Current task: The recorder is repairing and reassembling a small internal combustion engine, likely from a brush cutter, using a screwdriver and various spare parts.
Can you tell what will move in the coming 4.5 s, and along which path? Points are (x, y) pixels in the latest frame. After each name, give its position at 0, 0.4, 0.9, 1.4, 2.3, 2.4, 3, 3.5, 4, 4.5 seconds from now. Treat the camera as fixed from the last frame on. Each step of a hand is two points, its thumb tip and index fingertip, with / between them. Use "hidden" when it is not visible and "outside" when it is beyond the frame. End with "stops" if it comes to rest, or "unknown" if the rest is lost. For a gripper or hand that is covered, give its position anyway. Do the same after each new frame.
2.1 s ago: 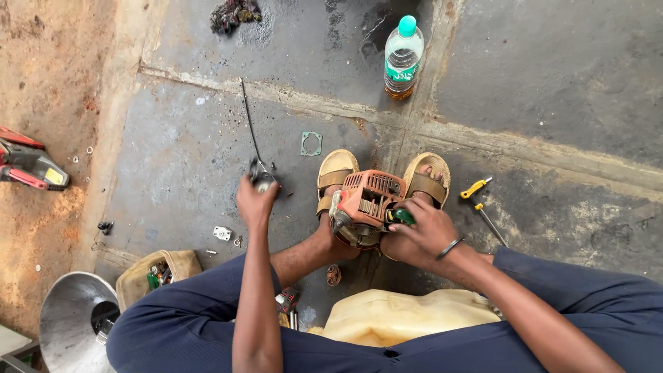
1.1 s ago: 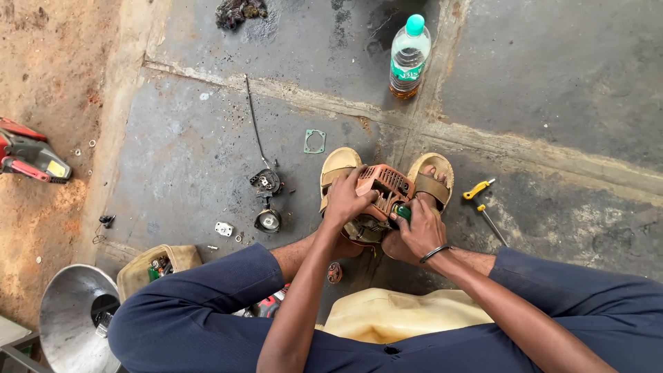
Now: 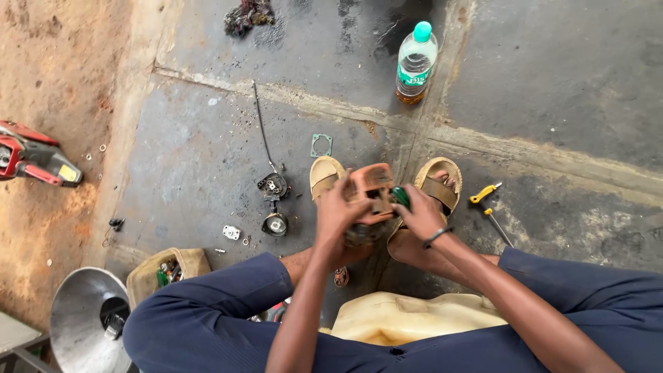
small engine with orange cover: (371, 199) (382, 197) (388, 195) (393, 202) (380, 211) (382, 212) (398, 205) (399, 202) stops
green-handled screwdriver: (401, 198) (406, 217) (405, 238) (418, 256) (435, 217) (442, 214) (445, 197) (421, 200) stops
left hand: (371, 203)/(346, 171) (396, 189)/(366, 171) (400, 183)/(372, 174) (401, 186)/(372, 173) (388, 214)/(364, 192) (390, 202)/(365, 188) (392, 179)/(373, 174) (392, 175)/(374, 167) stops
right hand: (394, 205)/(401, 192) (387, 223)/(395, 225) (405, 210)/(397, 229) (416, 238)/(408, 237) (427, 202)/(426, 210) (440, 195)/(435, 201) (449, 189)/(462, 184) (420, 193)/(437, 188) (416, 194)/(433, 190) (421, 196)/(439, 190)

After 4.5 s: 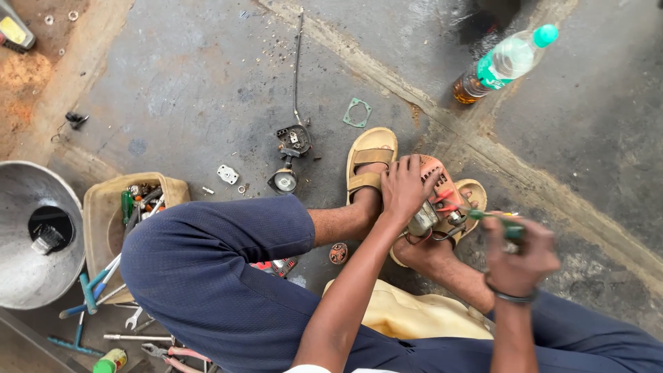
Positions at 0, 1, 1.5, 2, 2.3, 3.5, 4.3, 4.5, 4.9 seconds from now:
green-handled screwdriver: (487, 219) (484, 216) (474, 214) (464, 212) (494, 212) (463, 212) (461, 217) (466, 214) (465, 207)
left hand: (439, 172)/(417, 157) (439, 173)/(418, 158) (439, 173)/(418, 158) (438, 171)/(417, 156) (437, 173)/(416, 158) (439, 172)/(417, 157) (442, 171)/(422, 158) (442, 171)/(423, 156) (445, 212)/(454, 202)
right hand: (494, 215)/(519, 217) (488, 210)/(507, 214) (482, 207)/(493, 206) (514, 207)/(495, 212) (521, 198)/(494, 214) (515, 211)/(492, 218) (499, 217)/(494, 233) (510, 208)/(500, 225) (491, 190)/(474, 203)

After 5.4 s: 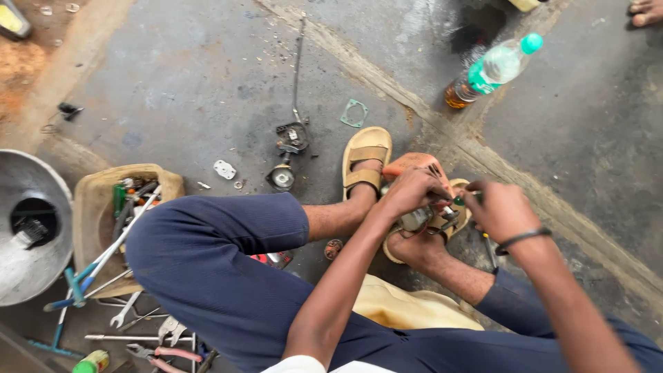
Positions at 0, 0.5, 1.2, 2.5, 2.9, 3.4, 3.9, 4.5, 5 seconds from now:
green-handled screwdriver: (460, 199) (459, 202) (446, 201) (456, 201) hidden hidden hidden hidden hidden
left hand: (443, 203)/(448, 194) (438, 202)/(445, 192) (430, 199)/(443, 191) (428, 196)/(443, 190) (430, 194)/(449, 178) (428, 192)/(450, 176) (427, 190)/(448, 174) (427, 194)/(449, 180) (436, 198)/(452, 185)
right hand: (464, 194)/(469, 190) (453, 209)/(457, 200) (457, 213)/(457, 206) (458, 210)/(456, 200) (468, 207)/(473, 197) (469, 208)/(475, 201) (461, 197)/(467, 187) (453, 202)/(467, 196) (452, 204)/(465, 198)

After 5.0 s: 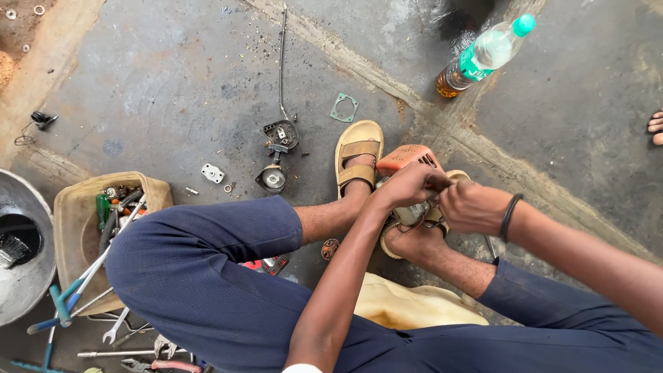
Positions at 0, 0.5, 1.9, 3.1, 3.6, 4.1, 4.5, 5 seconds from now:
right hand: (455, 202)/(469, 196) (457, 194)/(454, 187) (468, 203)/(468, 195) (471, 198)/(454, 188) (469, 197)/(462, 190) (453, 198)/(460, 187) (474, 194)/(480, 191) (466, 192)/(471, 189)

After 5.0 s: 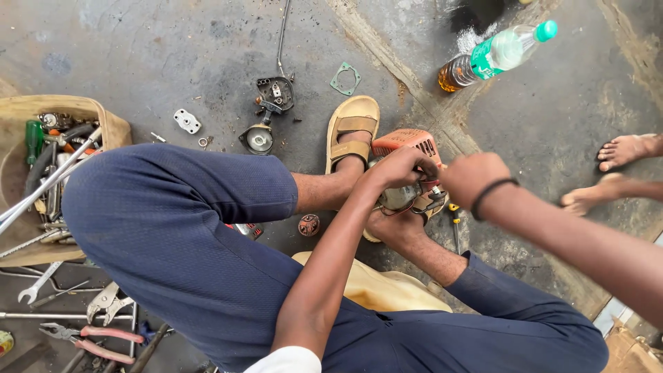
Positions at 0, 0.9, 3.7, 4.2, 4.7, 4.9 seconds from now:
small engine with orange cover: (409, 171) (414, 172) hidden hidden (406, 157) (421, 172)
green-handled screwdriver: (436, 181) (459, 180) hidden hidden hidden hidden

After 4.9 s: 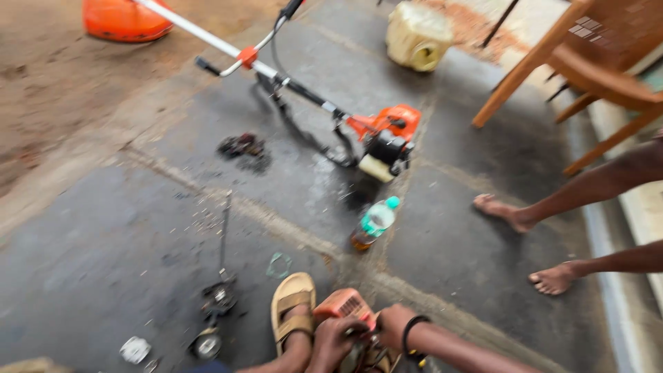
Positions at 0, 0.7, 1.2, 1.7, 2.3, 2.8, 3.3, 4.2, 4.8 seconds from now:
green-handled screwdriver: hidden (380, 319) (382, 320) (381, 320) (372, 328) (367, 339) (384, 325) stops
left hand: (367, 335)/(365, 327) (355, 326)/(363, 316) (353, 327)/(363, 317) (355, 329)/(361, 320) (357, 331)/(363, 321) (357, 332)/(364, 324) (354, 337)/(366, 328) (356, 333)/(362, 323) (357, 331)/(366, 322)
right hand: (380, 338)/(383, 333) (381, 325)/(379, 319) (383, 324)/(382, 318) (380, 326)/(380, 319) (383, 332)/(383, 326) (374, 347)/(375, 333) (384, 329)/(398, 329) (380, 329)/(389, 326) (385, 324)/(384, 321)

